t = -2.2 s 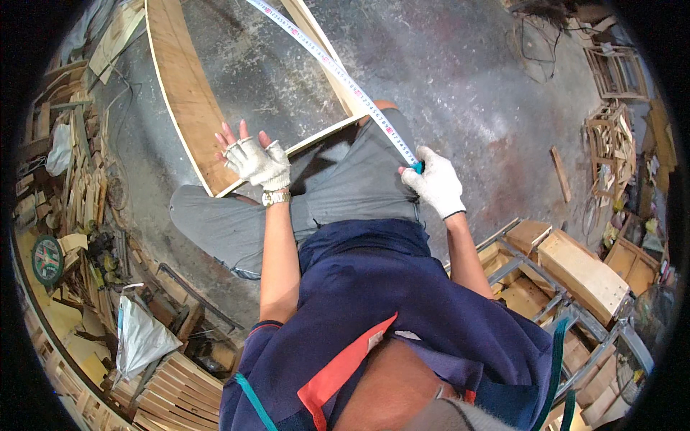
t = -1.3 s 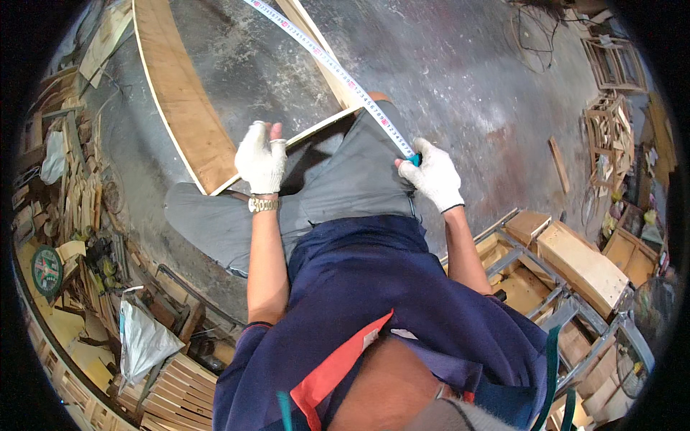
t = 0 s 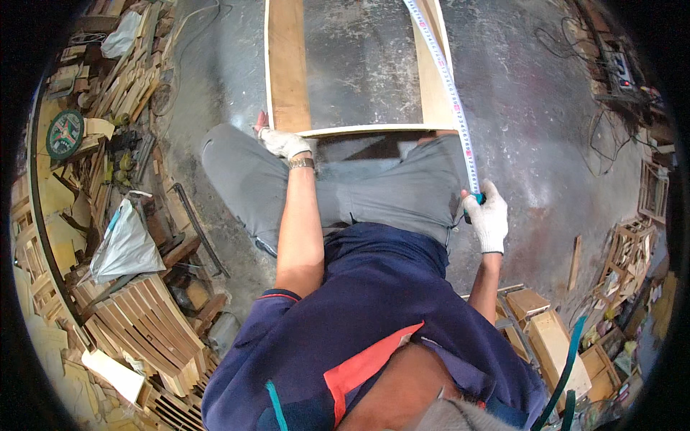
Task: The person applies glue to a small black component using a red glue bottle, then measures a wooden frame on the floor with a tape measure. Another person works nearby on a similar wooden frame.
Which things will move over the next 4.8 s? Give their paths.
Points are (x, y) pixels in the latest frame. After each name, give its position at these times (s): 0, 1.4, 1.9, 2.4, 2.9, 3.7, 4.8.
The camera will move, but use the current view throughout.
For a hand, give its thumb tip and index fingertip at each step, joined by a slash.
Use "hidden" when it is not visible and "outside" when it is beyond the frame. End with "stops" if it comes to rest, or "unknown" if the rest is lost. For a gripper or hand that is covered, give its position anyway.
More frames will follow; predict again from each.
teal and black tape measure: (477, 199) (473, 189) (470, 187) (471, 186) (466, 185) (446, 184) (447, 188)
long rectangular wooden frame: (358, 32) (363, 23) (364, 19) outside outside outside outside
left hand: (254, 126)/(261, 109) (246, 115)/(248, 111) (241, 115)/(247, 115) (254, 105)/(246, 104) (281, 87)/(270, 78) outside outside
right hand: (465, 195)/(482, 185) (459, 186)/(475, 178) (457, 184)/(474, 175) (458, 180)/(473, 172) (455, 181)/(469, 178) (438, 182)/(448, 183) (438, 183)/(449, 185)

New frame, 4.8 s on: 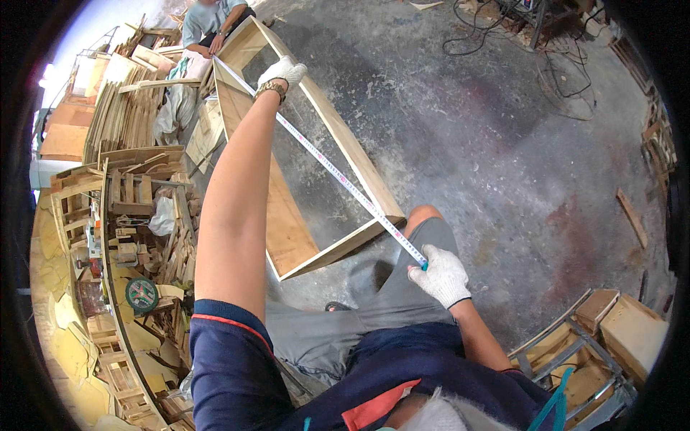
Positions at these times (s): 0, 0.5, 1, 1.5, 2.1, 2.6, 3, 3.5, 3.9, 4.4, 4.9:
teal and black tape measure: (425, 266) (427, 273) (428, 286) (449, 277) (453, 282) (451, 263) (451, 256) (454, 256) (461, 248) (470, 262) (449, 253)
long rectangular wooden frame: (302, 149) (305, 148) (303, 155) (298, 144) (284, 147) (282, 150) (281, 151) (279, 151) (278, 159) (288, 178) (268, 152)
left hand: (303, 67)/(290, 64) (310, 64)/(296, 62) (325, 91)/(308, 84) (268, 268)/(269, 261) (276, 265)/(277, 255) (274, 259)/(279, 251) (273, 261)/(278, 253) (276, 251)/(271, 250) (285, 244)/(281, 247) stops
right hand: (412, 268)/(428, 262) (413, 280)/(427, 273) (416, 280)/(428, 276) (432, 269)/(446, 265) (440, 269)/(451, 270) (437, 251)/(446, 250) (438, 244)/(448, 243) (438, 241)/(448, 242) (445, 235)/(456, 235) (453, 247)/(464, 244) (434, 244)/(443, 237)

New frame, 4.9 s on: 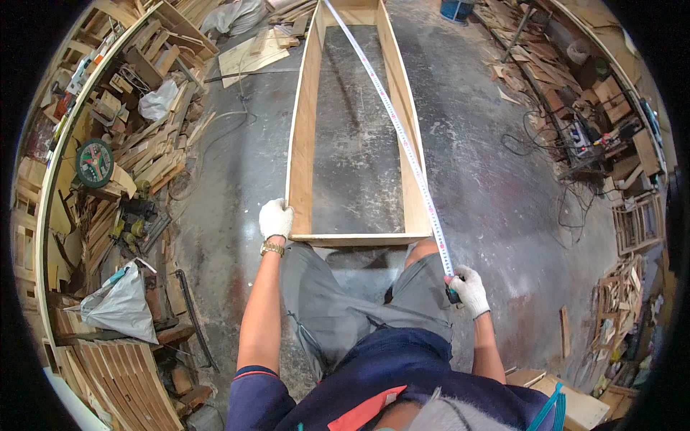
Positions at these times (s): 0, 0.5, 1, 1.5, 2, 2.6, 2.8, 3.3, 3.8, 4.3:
teal and black tape measure: (453, 291) (454, 295) (443, 293) (445, 290) (440, 305) (316, 306) (298, 302) (301, 281) (284, 282) (283, 282)
long rectangular wooden frame: (356, 116) (369, 146) (376, 149) (378, 150) (376, 135) (376, 135) (356, 125) (349, 151) (353, 153) hidden
left hand: (290, 208)/(285, 209) (302, 212)/(280, 194) (299, 211)/(275, 192) (300, 212)/(275, 193) (339, 227)/(328, 222) (309, 281)/(314, 282) (288, 275)/(289, 271) (297, 255)/(301, 259) (290, 261)/(295, 265) (288, 262)/(296, 266)
right hand: (447, 279)/(451, 277) (448, 280)/(455, 280) (435, 284)/(448, 275) (435, 286)/(448, 278) (431, 290)/(432, 292) (368, 273)/(377, 263) (393, 208)/(408, 194) (403, 196)/(425, 176) (409, 194)/(429, 173) unknown

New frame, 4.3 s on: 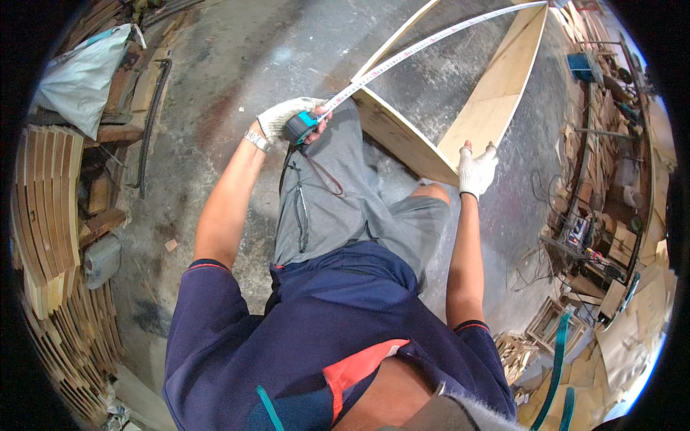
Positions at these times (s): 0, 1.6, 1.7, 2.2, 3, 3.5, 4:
teal and black tape measure: (301, 126) (414, 229) (413, 231) (426, 238) (447, 248) (469, 232) (476, 229)
left hand: (326, 108)/(326, 118) (474, 162)/(471, 169) (474, 163)/(470, 169) (495, 156)/(492, 157) (520, 151)/(514, 151) (523, 150)/(520, 151) (534, 149)/(530, 151)

